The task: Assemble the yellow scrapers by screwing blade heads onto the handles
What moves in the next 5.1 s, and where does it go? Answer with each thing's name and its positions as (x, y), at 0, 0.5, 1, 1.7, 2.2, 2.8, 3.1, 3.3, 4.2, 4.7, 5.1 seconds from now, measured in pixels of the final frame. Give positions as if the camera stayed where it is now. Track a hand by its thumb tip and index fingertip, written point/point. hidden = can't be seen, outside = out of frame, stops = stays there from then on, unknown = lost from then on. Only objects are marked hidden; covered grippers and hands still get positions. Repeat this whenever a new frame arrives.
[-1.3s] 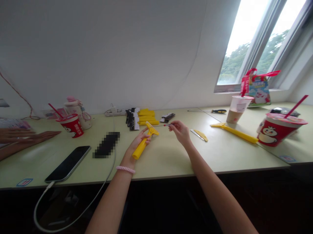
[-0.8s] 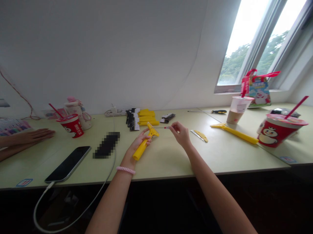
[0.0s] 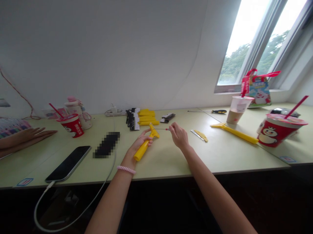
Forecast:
yellow scraper: (144, 146) (144, 146) (145, 146) (145, 146) (145, 146) (145, 147) (145, 146) (146, 146) (145, 135) (148, 130) (151, 133)
small red and clear screwdriver: (166, 129) (166, 129) (168, 129) (167, 130) (167, 130) (168, 130) (167, 130) (167, 130) (173, 132) (175, 137) (175, 137)
left hand: (152, 139)/(152, 129) (153, 139)/(153, 129) (153, 140)/(153, 129) (153, 139)/(153, 130) (153, 140)/(153, 130) (154, 140)/(154, 130) (153, 139)/(153, 129) (153, 139)/(154, 130) (140, 129)/(138, 123) (146, 123)/(148, 120) (149, 125)/(149, 122)
right hand: (170, 127)/(171, 132) (171, 127)/(171, 129) (171, 128)/(172, 129) (171, 127)/(171, 130) (170, 127)/(171, 130) (170, 127)/(171, 130) (169, 129)/(169, 130) (169, 129)/(168, 130) (174, 132)/(171, 132) (168, 124)/(169, 121) (167, 116)/(168, 116)

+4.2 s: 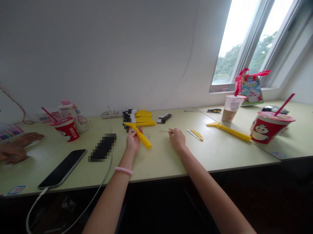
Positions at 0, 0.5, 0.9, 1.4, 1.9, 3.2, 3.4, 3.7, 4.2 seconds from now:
yellow scraper: (141, 136) (144, 129) (146, 129) (142, 124) (148, 130) (158, 137) (161, 141) (165, 138) (170, 140)
black and white packaging card: (166, 118) (166, 118) (165, 115) (162, 106) (163, 139) (155, 131) (154, 129) (157, 127) (157, 130)
left hand: (137, 131)/(134, 124) (142, 124)/(144, 121) (145, 126)/(146, 123) (139, 122)/(141, 120) (144, 126)/(147, 125) (153, 129)/(155, 128) (156, 132)/(157, 128) (151, 128)/(159, 127) (152, 129)/(158, 127)
right hand: (171, 132)/(167, 132) (164, 124)/(165, 121) (164, 116)/(165, 116) (169, 111)/(170, 109) (173, 136)/(168, 135) (161, 124)/(163, 124) (159, 121)/(161, 120) (162, 120)/(165, 118) (163, 122)/(165, 121)

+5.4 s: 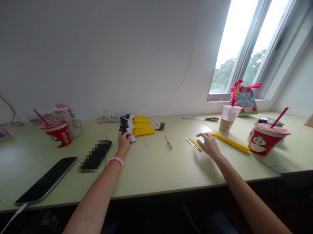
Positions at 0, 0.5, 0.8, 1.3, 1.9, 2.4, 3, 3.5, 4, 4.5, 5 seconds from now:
yellow scraper handle: (230, 142) (230, 142) (230, 142) (224, 140) (154, 150) (151, 161) (151, 162) (151, 162) (151, 162) (152, 164) (152, 167)
metal scraper blade: (193, 144) (193, 144) (193, 144) (193, 144) (193, 144) (193, 144) (193, 144) (193, 144) (190, 144) (165, 139) (170, 139)
curved yellow clamp plate: (196, 143) (196, 143) (194, 143) (194, 145) (194, 145) (190, 142) (190, 142) (197, 141) (203, 145) stops
left hand: (130, 136)/(131, 136) (131, 136)/(134, 134) (146, 138)/(150, 134) (150, 143)/(155, 142) (145, 135)/(146, 137) (148, 140)/(149, 141) (151, 140)/(153, 142) (153, 141)/(154, 142) (153, 142)/(154, 143) (158, 143)/(158, 145) (159, 146)/(161, 148)
right hand: (198, 140)/(196, 137) (193, 144)/(197, 144) (192, 144)/(194, 146) (226, 142)/(227, 142) (151, 153)/(151, 148) (189, 144)/(190, 144) (192, 144)/(190, 140) (195, 141)/(195, 140) (191, 142)/(190, 144) (165, 138)/(163, 135) (167, 136)/(169, 134)

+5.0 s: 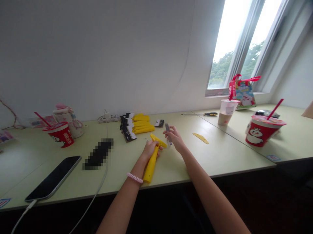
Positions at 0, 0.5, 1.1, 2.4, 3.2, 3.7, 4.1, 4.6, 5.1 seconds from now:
metal scraper blade: (168, 134) (168, 135) (167, 136) (165, 135) (158, 138) (157, 138) (155, 137) (155, 135) (166, 139)
left hand: (159, 142)/(160, 144) (159, 142)/(160, 144) (159, 142)/(160, 144) (160, 142)/(161, 144) (161, 140)/(162, 141) (157, 137)/(156, 140) (152, 134)/(152, 139) (152, 133)/(152, 137) (165, 144)/(163, 144)
right hand: (166, 132)/(168, 129) (166, 133)/(168, 131) (166, 131)/(167, 132) (165, 131)/(161, 129) (160, 139)/(156, 135) (159, 141)/(156, 136) (159, 137)/(159, 141) (161, 136)/(160, 138) (164, 133)/(163, 135)

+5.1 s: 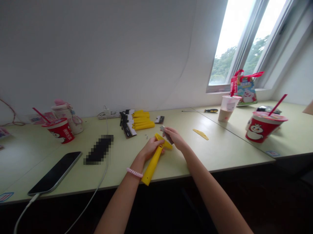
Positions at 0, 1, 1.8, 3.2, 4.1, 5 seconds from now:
yellow scraper handle: (154, 162) (153, 163) (153, 164) (148, 152) (151, 159) (151, 157)
metal scraper blade: (167, 135) (162, 138) (160, 137) (143, 131) (153, 135) (151, 135)
left hand: (165, 140)/(164, 140) (164, 139)/(164, 137) (158, 135)/(157, 136) (137, 132)/(139, 132) (147, 132)/(147, 133) (144, 132)/(144, 134)
right hand: (165, 129)/(163, 131) (161, 137)/(158, 136) (160, 136)/(159, 139) (149, 136)/(148, 137) (155, 128)/(155, 129) (174, 126)/(172, 127)

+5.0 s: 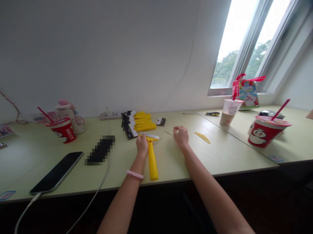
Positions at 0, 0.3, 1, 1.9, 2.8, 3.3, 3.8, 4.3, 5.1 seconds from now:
metal scraper blade: (153, 136) (153, 136) (153, 136) hidden hidden hidden (155, 132) (158, 135) (162, 140)
curved yellow clamp plate: (203, 137) (202, 136) (163, 124) (153, 135) (152, 136) (154, 135) (153, 135) (150, 134) (160, 142)
left hand: (146, 133)/(145, 136) (146, 134)/(146, 136) (148, 134)/(147, 136) (149, 133)/(148, 133) (154, 134)/(151, 134) (156, 135)/(157, 138) (154, 134)/(154, 136) (152, 133)/(147, 130) (161, 140)/(156, 135)
right hand: (176, 129)/(174, 129) (201, 133)/(202, 134) (169, 126)/(166, 120) (157, 134)/(157, 136) (157, 136)/(157, 135) (158, 134)/(161, 133) (161, 130)/(160, 132) (163, 137)/(161, 138) (163, 133)/(161, 134)

